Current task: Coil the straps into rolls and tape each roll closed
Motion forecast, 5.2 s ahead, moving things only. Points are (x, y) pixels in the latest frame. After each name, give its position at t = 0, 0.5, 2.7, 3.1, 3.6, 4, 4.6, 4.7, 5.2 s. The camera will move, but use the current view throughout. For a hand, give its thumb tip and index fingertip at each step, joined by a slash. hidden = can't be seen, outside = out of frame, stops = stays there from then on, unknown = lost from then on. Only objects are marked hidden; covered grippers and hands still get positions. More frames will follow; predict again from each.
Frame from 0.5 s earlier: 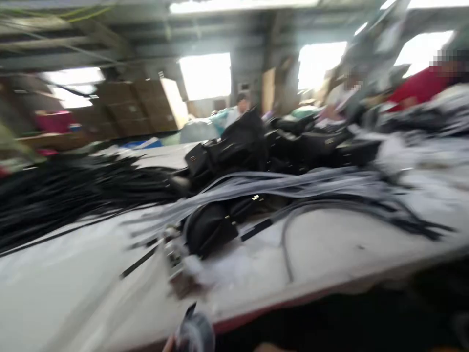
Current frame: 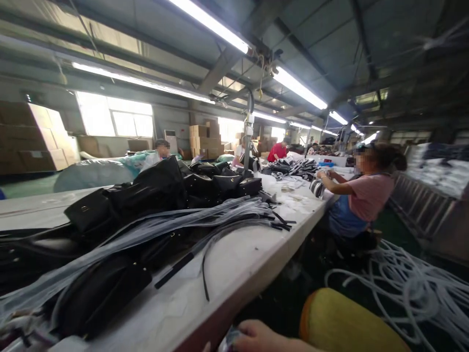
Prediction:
bundle of plastic-sleeved straps: hidden hidden (277, 276) (220, 217) (164, 212) (155, 213) (148, 231) stops
black strap in clear sleeve: hidden hidden hidden hidden hidden (205, 210) (197, 251) (196, 249) (221, 238)

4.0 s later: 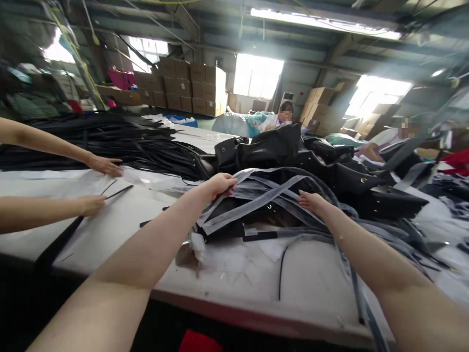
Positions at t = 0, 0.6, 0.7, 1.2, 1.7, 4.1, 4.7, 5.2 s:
bundle of plastic-sleeved straps: (267, 179) (259, 195) stops
black strap in clear sleeve: (311, 200) (309, 267) (310, 265) (374, 300) outside (246, 345) (225, 311) (236, 311)
left hand: (241, 181)/(237, 185) (291, 329)/outside (289, 337)/outside outside outside outside/(258, 345) (239, 329)/(243, 298) (225, 276)/(246, 324)
right hand: (298, 193)/(299, 196) (304, 240)/(289, 240) (300, 250)/(284, 249) (466, 204)/(446, 201) outside unknown

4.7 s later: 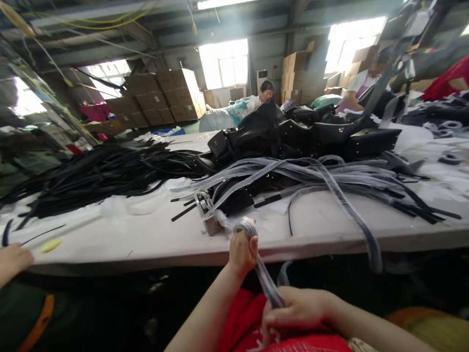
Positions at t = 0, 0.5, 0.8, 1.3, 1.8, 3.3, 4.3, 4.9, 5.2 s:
black strap in clear sleeve: (248, 233) (256, 236) (248, 233) (252, 257) (277, 310) (247, 297) (242, 310) (237, 310) (237, 307)
beige tape strip: hidden hidden hidden hidden hidden hidden hidden (210, 197) (241, 193)
left hand: (257, 235)/(259, 228) (242, 217)/(262, 234) (259, 231)/(257, 235) (245, 235)/(258, 259) (274, 281)/(272, 260) (244, 276)/(252, 280) (232, 284)/(243, 286) (225, 287)/(238, 287) (228, 286)/(240, 287)
right hand: (268, 313)/(272, 341) (263, 269)/(260, 268) (265, 256)/(262, 272) (260, 253)/(257, 258) (276, 308)/(276, 303) (256, 230)/(242, 228) (214, 216)/(212, 216) (215, 197)/(219, 200) (262, 202)/(259, 198)

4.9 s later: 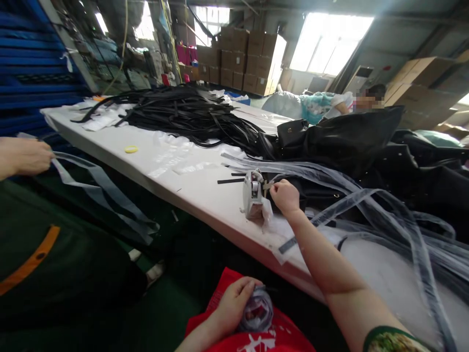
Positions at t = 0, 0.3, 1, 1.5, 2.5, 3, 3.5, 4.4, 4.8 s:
black strap in clear sleeve: (256, 310) (259, 308) (270, 313) (270, 315) (274, 315) (270, 314) (268, 316) (280, 316) (280, 317)
beige tape strip: (268, 185) (314, 203) hidden hidden (329, 252) stops
white paper strip: hidden hidden (307, 242) (308, 243) (316, 253) stops
left hand: (255, 282)/(261, 287) (258, 284)/(263, 289) (274, 288)/(273, 293) (270, 286)/(273, 293) (271, 286)/(278, 293) (268, 285)/(275, 292) (272, 288)/(278, 292) (280, 297)/(281, 304) (284, 304)/(274, 293)
right hand: (273, 187)/(273, 192) (337, 228)/(333, 220) (311, 255)/(309, 253) (317, 253)/(314, 251) (293, 319)/(307, 330) (283, 321)/(292, 334) (271, 311)/(276, 313) (282, 284)/(282, 296) (283, 299)/(283, 306)

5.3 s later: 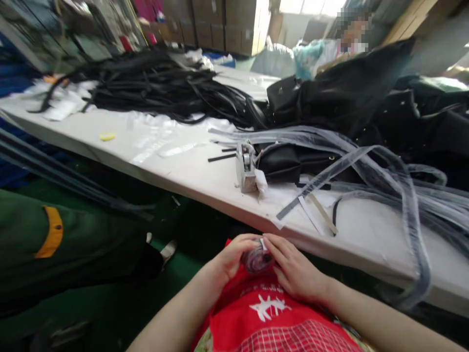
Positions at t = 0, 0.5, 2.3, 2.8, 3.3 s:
black strap in clear sleeve: (257, 257) (244, 240) (245, 208) hidden hidden
small white wrapping piece: (262, 245) (245, 233) hidden hidden hidden
left hand: (266, 246)/(268, 240) (249, 236)/(248, 229) unknown
right hand: (277, 266)/(261, 240) (247, 166)/(249, 173) (243, 228)/(240, 227) unknown

